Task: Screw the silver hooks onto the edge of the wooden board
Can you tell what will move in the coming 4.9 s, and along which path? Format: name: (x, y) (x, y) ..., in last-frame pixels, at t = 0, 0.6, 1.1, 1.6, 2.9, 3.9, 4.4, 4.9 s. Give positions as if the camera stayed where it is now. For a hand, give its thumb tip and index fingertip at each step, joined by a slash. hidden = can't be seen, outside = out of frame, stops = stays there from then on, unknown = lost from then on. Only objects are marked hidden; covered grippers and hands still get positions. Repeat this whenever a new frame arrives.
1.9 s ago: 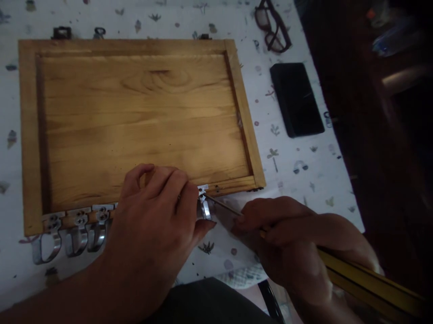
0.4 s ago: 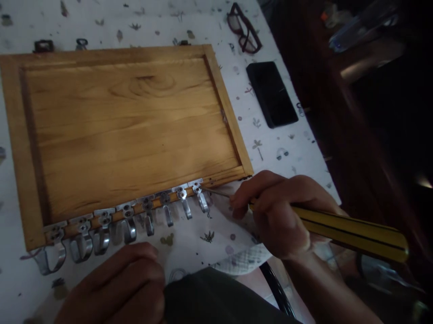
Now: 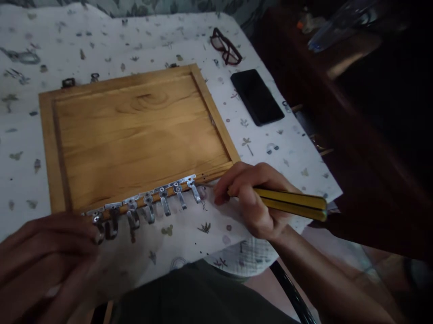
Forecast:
yellow and black screwdriver: (272, 199) (268, 202) (279, 218) (266, 204) (273, 209) stops
right hand: (235, 186)/(231, 200) (237, 195)/(233, 207) (236, 209)/(227, 194) (242, 189)/(231, 205) (236, 197)/(233, 207) (231, 197)/(236, 208) (232, 200)/(233, 207) (236, 203)/(232, 209)

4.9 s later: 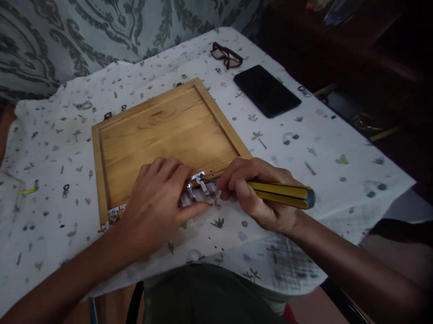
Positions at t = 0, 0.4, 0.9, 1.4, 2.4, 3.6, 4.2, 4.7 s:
yellow and black screwdriver: (265, 190) (265, 191) (264, 187) (272, 168) (253, 166) (192, 143) (194, 147) (187, 150)
right hand: (228, 186)/(231, 195) (227, 185)/(230, 195) (229, 181)/(231, 193) (245, 158)/(239, 174) (221, 164)/(220, 175) (180, 149)/(184, 141) (191, 137)/(179, 131) (188, 143)/(170, 124)

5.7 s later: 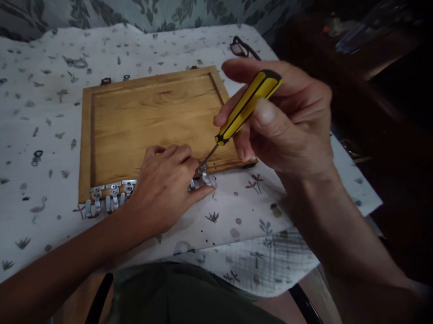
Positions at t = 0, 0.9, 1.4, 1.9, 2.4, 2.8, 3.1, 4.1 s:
yellow and black screwdriver: (239, 116) (252, 116) (251, 112) (248, 115) (247, 118) (240, 120) (244, 124) (260, 122)
right hand: (249, 107)/(234, 78) (245, 116)/(251, 107) (252, 96)/(247, 105) (239, 113)/(243, 112) (239, 113)/(247, 119) (242, 122)/(231, 93) (237, 128)/(254, 121) (254, 125)/(258, 113)

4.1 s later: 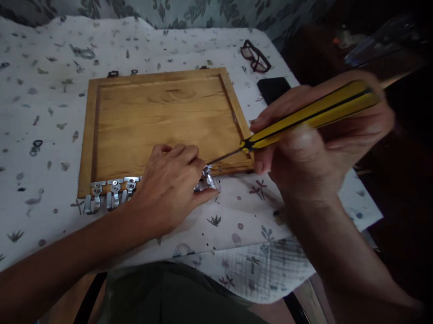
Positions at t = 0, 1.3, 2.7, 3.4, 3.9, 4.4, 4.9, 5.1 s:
yellow and black screwdriver: (284, 128) (261, 132) (244, 133) (244, 135) (244, 138) (242, 137) (242, 142) (242, 142)
left hand: (212, 188)/(197, 176) (214, 188)/(198, 175) (94, 135)/(104, 135) (82, 77)/(72, 66) (87, 73)/(78, 64) (89, 72)/(82, 63) (84, 66)/(77, 61) (84, 95)/(90, 101)
right hand: (281, 130)/(280, 118) (247, 131)/(255, 133) (232, 126)/(231, 131) (238, 127)/(233, 137) (232, 129)/(232, 137) (233, 131)/(237, 136) (230, 137)/(242, 137) (235, 138)/(243, 136)

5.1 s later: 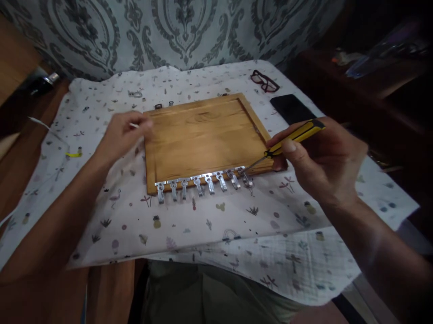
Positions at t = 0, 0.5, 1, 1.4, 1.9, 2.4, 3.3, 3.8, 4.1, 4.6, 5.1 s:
left hand: (151, 124)/(150, 126) (189, 199)/(182, 183) (195, 198)/(179, 185) (197, 203)/(181, 181) (194, 198)/(186, 181) (191, 198)/(177, 174) (178, 200)/(176, 183) (172, 198)/(166, 173) (135, 163)/(134, 158) (126, 135)/(123, 134) (137, 108)/(131, 102)

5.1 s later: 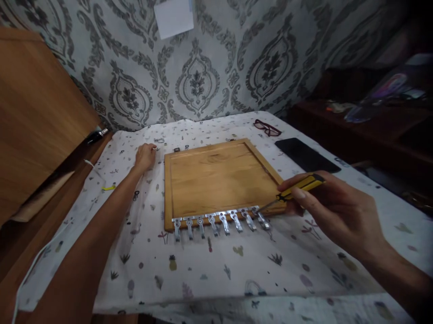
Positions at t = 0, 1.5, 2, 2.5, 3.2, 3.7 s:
yellow and black screwdriver: hidden (301, 192) (304, 191) (307, 192) (311, 193) (310, 195)

